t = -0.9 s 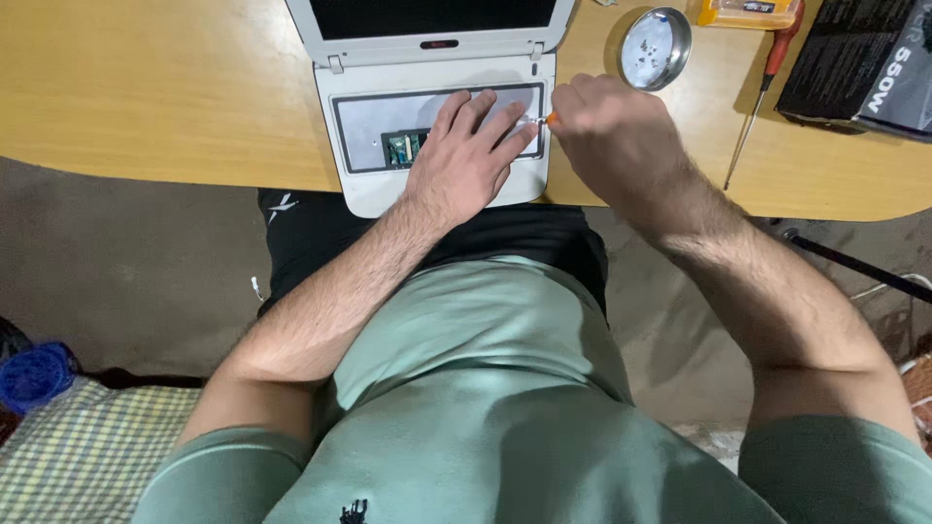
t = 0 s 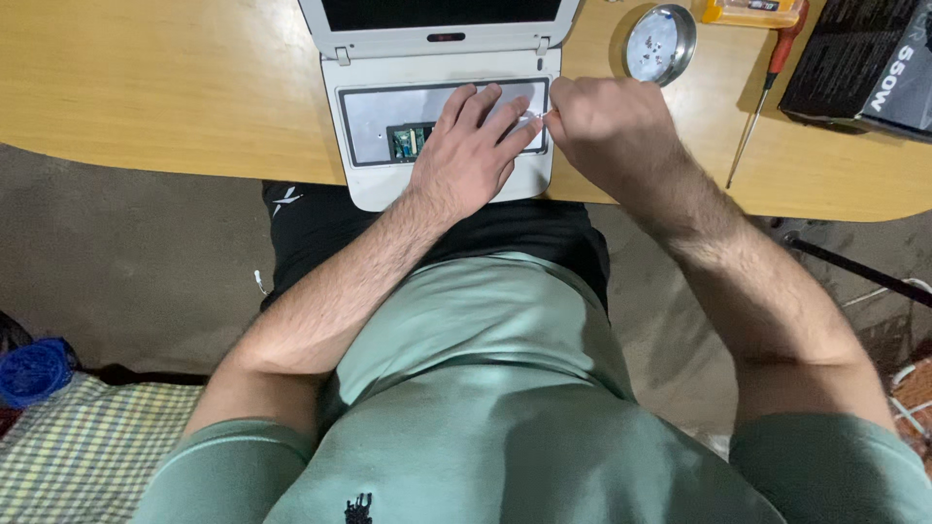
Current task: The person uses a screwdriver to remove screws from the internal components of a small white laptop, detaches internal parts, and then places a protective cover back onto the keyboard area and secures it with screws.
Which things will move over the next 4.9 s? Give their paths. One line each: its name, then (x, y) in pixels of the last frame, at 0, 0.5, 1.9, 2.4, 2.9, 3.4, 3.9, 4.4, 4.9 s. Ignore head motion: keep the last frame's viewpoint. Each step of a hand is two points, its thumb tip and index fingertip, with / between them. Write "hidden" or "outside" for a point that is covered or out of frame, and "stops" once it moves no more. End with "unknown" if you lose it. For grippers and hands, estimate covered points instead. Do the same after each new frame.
small white laptop with dark stickered lid: (438, 84) (440, 85) (446, 79) (448, 78) (444, 77) (447, 82) (454, 96) (446, 131) (449, 128)
short red-orange screwdriver: (553, 115) (553, 115) (636, 166) (669, 135) stops
left hand: (514, 153)/(535, 120) (512, 151)/(536, 119) (514, 141)/(544, 118) (425, 175)/(433, 172) (351, 129)/(319, 52) (343, 129)/(316, 38) (346, 130)/(323, 39) (338, 119)/(307, 60) (356, 159)/(331, 137)
right hand: (557, 103)/(579, 116) (566, 98)/(592, 119) (631, 163)/(636, 165) (663, 136)/(683, 126) (566, 66)/outside outside (601, 24)/outside (573, 180)/(555, 180) (553, 188)/(556, 158)

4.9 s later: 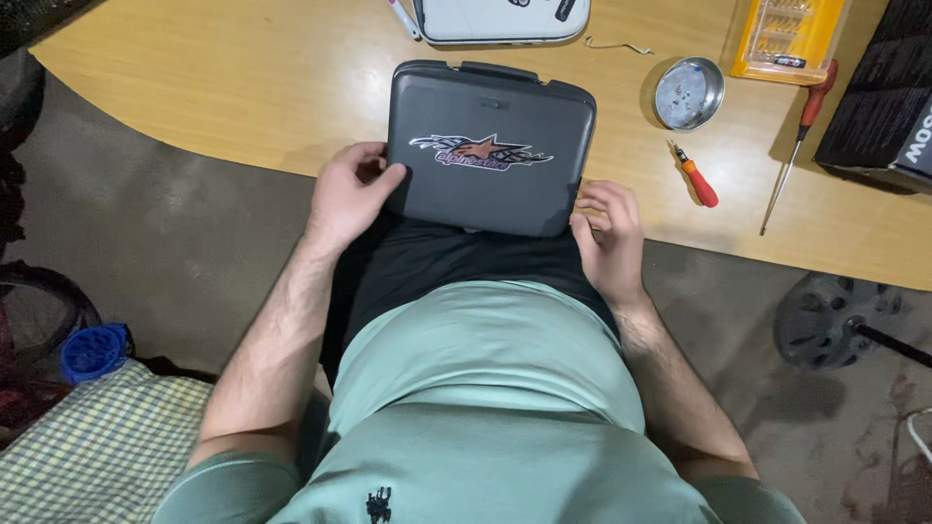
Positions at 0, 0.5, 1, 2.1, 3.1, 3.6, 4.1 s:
small white laptop with dark stickered lid: (488, 150) (480, 170) (493, 140) (260, 74) outside outside outside
red paintbrush and pink-white toothbrush bunch: (406, 19) (406, 19) (406, 19) (342, 9) outside outside outside
left hand: (405, 170)/(387, 152) (399, 170)/(402, 188) (414, 240)/(404, 189) (238, 112)/(219, 120) outside (377, 152)/(392, 136) (333, 290)/(317, 287)
right hand: (579, 212)/(583, 183) (559, 195)/(563, 156) (531, 182)/(549, 138) (369, 68)/(384, 39) outside (548, 132)/(552, 108) (599, 325)/(616, 289)

